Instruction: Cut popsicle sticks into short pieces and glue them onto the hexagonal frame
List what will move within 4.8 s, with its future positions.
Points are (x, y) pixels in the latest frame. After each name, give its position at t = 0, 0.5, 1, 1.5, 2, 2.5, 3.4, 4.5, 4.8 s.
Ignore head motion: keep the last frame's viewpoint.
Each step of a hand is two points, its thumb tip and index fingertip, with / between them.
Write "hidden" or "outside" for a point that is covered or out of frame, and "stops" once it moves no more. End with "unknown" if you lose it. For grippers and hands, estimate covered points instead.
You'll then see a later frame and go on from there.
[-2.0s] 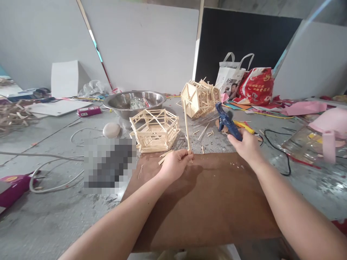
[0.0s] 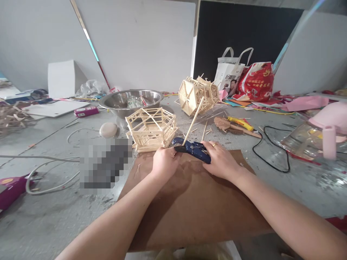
blue-handled cutter: (194, 149) (195, 150) (211, 168) (213, 172) (209, 169) (208, 168) (208, 143) (211, 151) (211, 151)
thin wooden stick: (193, 122) (195, 122) (198, 144) (200, 146) (198, 147) (197, 148) hidden hidden (214, 115)
left hand: (178, 153)/(178, 159) (180, 151)/(179, 156) (190, 160)/(184, 170) (189, 161)/(185, 166) (186, 159)/(183, 164) (186, 159)/(183, 164) (190, 153)/(189, 160) (179, 157)/(177, 162) (184, 154)/(183, 158)
right hand: (206, 161)/(200, 144) (203, 160)/(201, 148) (205, 159)/(215, 175) (200, 159)/(211, 175) (202, 154)/(208, 172) (201, 155)/(207, 170) (215, 146)/(220, 145) (213, 130)/(214, 129) (214, 107)/(213, 107)

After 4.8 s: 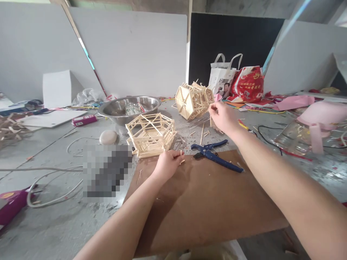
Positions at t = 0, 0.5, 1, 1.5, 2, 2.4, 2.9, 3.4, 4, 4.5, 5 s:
blue-handled cutter: (211, 153) (211, 153) (211, 153) (211, 153) (211, 153) (210, 150) (214, 162) (208, 167) (207, 168) (216, 171) (222, 180)
thin wooden stick: (210, 118) (195, 148) (193, 147) (191, 148) (191, 148) (190, 149) (191, 147) (195, 147) (194, 146) (204, 151) (204, 156)
short wooden stick piece: (182, 155) (188, 161) (190, 161) (189, 161) (189, 161) (190, 162) hidden hidden hidden hidden hidden
left hand: (184, 157)/(184, 161) (192, 163)/(192, 168) (192, 164)/(188, 172) (192, 164)/(189, 172) (192, 163)/(193, 168) (192, 164)/(190, 171) (192, 162)/(191, 170) (192, 164)/(193, 168) (193, 164)/(194, 168) stops
right hand: (211, 111)/(210, 111) (197, 143)/(195, 144) (192, 149)/(192, 149) (192, 149)/(190, 149) (222, 169)/(214, 139) (221, 158)/(214, 142) (232, 174)/(224, 158) (224, 179)/(218, 164) (224, 179)/(220, 169) (226, 181)/(229, 183) (216, 164)/(228, 188)

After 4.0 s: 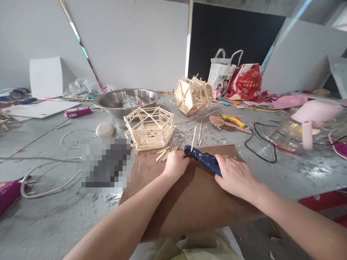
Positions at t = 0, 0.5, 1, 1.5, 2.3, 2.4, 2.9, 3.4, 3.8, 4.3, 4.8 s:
blue-handled cutter: (206, 160) (215, 163) (220, 170) (217, 169) (215, 167) (214, 166) (213, 135) (212, 133) (216, 135) stops
thin wooden stick: (194, 139) (203, 144) (203, 149) (203, 149) (195, 136) (189, 126) stops
short wooden stick piece: hidden hidden hidden hidden hidden hidden (183, 150) (180, 153) (198, 165) (194, 159) (189, 155)
left hand: (191, 157)/(192, 161) (193, 157)/(191, 161) (193, 158)/(191, 163) (193, 158)/(190, 163) (192, 158)/(189, 164) (191, 157)/(188, 163) (183, 152)/(182, 158) (178, 154)/(176, 159) (198, 165)/(197, 169) (196, 160)/(194, 168) (192, 156)/(192, 162)
right hand: (220, 172)/(217, 162) (222, 173)/(225, 175) (213, 157)/(224, 180) (213, 157)/(219, 176) (213, 156)/(216, 172) (214, 156)/(215, 172) (215, 138)/(221, 139) (212, 137)/(217, 134) (187, 127)/(185, 128) (183, 129)/(182, 132) (188, 124)/(187, 124)

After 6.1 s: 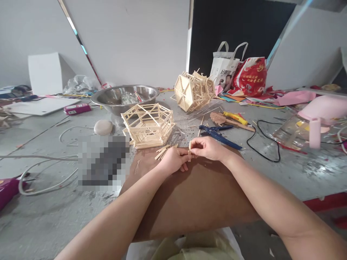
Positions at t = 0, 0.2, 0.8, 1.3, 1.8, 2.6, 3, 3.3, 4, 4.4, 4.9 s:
blue-handled cutter: (217, 134) (217, 134) (217, 134) (215, 133) (218, 121) (216, 170) (214, 174) stops
thin wooden stick: (190, 150) (190, 150) (191, 150) (190, 150) (188, 145) (188, 150) (193, 153) (194, 154) stops
left hand: (195, 156)/(193, 162) (193, 156)/(192, 163) (193, 158)/(192, 163) (192, 158)/(191, 164) (188, 155)/(185, 164) (186, 158)/(182, 167) (194, 163)/(189, 170) (192, 164)/(188, 171) (190, 163)/(189, 169) (190, 163)/(188, 168) (189, 161)/(187, 165)
right hand: (192, 152)/(192, 152) (192, 153)/(192, 154) (225, 148)/(219, 129) (227, 144)/(216, 126) (223, 130)/(223, 130) (222, 174)/(226, 176) (221, 178)/(223, 179) (221, 180)/(223, 181) (220, 180)/(223, 181) (209, 169)/(217, 176) (208, 160)/(216, 179)

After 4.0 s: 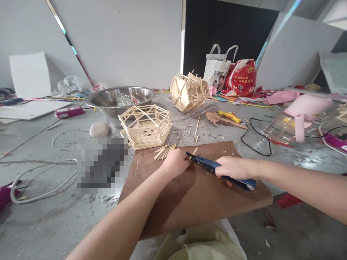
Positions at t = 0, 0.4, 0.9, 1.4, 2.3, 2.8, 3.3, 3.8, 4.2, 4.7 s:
blue-handled cutter: (214, 167) (214, 167) (213, 168) (211, 168) (215, 169) (215, 131) (212, 129) (218, 131) stops
short wooden stick piece: hidden hidden hidden hidden hidden (179, 150) (178, 152) (196, 160) (184, 151) (187, 147)
left hand: (189, 162)/(188, 168) (189, 162)/(187, 166) (188, 159)/(185, 163) (187, 159)/(184, 163) (187, 157)/(185, 163) (177, 153)/(174, 160) (174, 150)/(171, 156) (197, 161)/(195, 166) (184, 152)/(183, 157) (188, 147)/(186, 157)
right hand: (218, 175)/(221, 175) (207, 165)/(215, 172) (206, 157)/(214, 175) (207, 158)/(212, 173) (207, 155)/(213, 175) (214, 135)/(223, 134) (211, 134)/(211, 130) (195, 132)/(194, 133) (195, 131)/(196, 133) (194, 128)/(192, 128)

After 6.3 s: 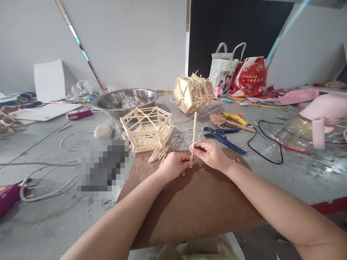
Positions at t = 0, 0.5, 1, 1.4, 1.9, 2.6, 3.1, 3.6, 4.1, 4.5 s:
blue-handled cutter: (221, 136) (221, 136) (219, 135) (225, 120) (211, 132) (211, 131) (212, 154) (203, 158) (204, 162) (211, 171)
thin wooden stick: (194, 138) (192, 138) (191, 139) (188, 140) (178, 136) (191, 132) (194, 127) (197, 128) (200, 138) (200, 146)
left hand: (194, 163)/(192, 169) (193, 164)/(193, 169) (193, 163)/(191, 170) (194, 163)/(192, 169) (196, 159)/(196, 165) (190, 160)/(189, 168) (185, 154)/(183, 164) (187, 155)/(186, 162) (185, 159)/(185, 164) (186, 161)/(184, 165)
right hand: (192, 151)/(190, 153) (193, 151)/(190, 152) (221, 144)/(227, 142) (228, 128)/(234, 128) (214, 141)/(220, 148) (211, 148)/(207, 147) (224, 166)/(216, 153) (215, 170)/(208, 156) (206, 169)/(212, 170) (206, 161)/(212, 172)

